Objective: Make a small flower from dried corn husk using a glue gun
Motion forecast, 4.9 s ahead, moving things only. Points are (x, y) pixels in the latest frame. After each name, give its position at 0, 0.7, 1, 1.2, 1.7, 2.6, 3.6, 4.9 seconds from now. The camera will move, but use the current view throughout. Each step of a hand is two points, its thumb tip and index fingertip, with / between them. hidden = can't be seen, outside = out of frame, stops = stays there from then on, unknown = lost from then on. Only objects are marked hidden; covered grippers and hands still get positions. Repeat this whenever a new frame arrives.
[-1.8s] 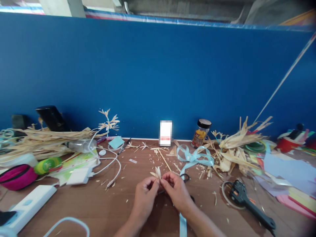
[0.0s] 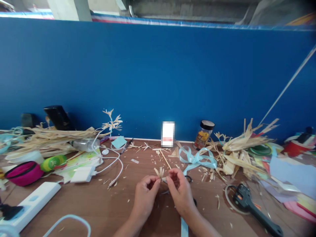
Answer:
right hand: (168, 178)/(168, 174) (169, 182)/(164, 182) (169, 181)/(165, 182) (168, 184)/(163, 184) (166, 187)/(161, 188) (168, 186)/(162, 185) (171, 177)/(167, 175) (167, 183)/(164, 184)

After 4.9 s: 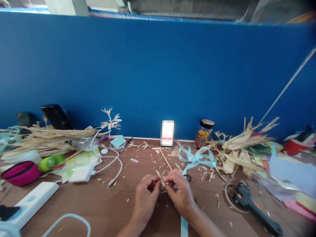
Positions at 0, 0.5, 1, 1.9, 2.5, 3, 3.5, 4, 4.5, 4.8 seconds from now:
right hand: (167, 182)/(164, 184) (168, 180)/(165, 183) (165, 180)/(166, 178) (165, 179)/(166, 177) (165, 179)/(166, 178) (166, 177)/(165, 178) (167, 174)/(165, 178) (167, 175)/(165, 178) (167, 175)/(166, 177) (164, 178)/(165, 179)

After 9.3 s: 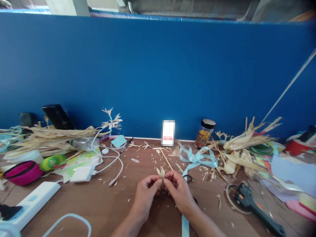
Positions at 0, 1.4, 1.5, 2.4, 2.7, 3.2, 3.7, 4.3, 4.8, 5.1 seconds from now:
small corn husk flower: (161, 174) (164, 181) (164, 176) (166, 179) (165, 179) (162, 174) stops
left hand: (162, 180)/(163, 180) (166, 188)/(163, 192) (165, 184)/(163, 187) (166, 185)/(166, 186) (165, 185)/(163, 187) (163, 181)/(161, 180) (164, 182)/(164, 181) (163, 182)/(166, 184) (163, 181)/(167, 179) (164, 182)/(167, 181)
right hand: (165, 180)/(165, 180) (166, 186)/(168, 185) (166, 181)/(168, 183) (168, 182)/(165, 189) (166, 181)/(166, 189) (166, 180)/(167, 181) stops

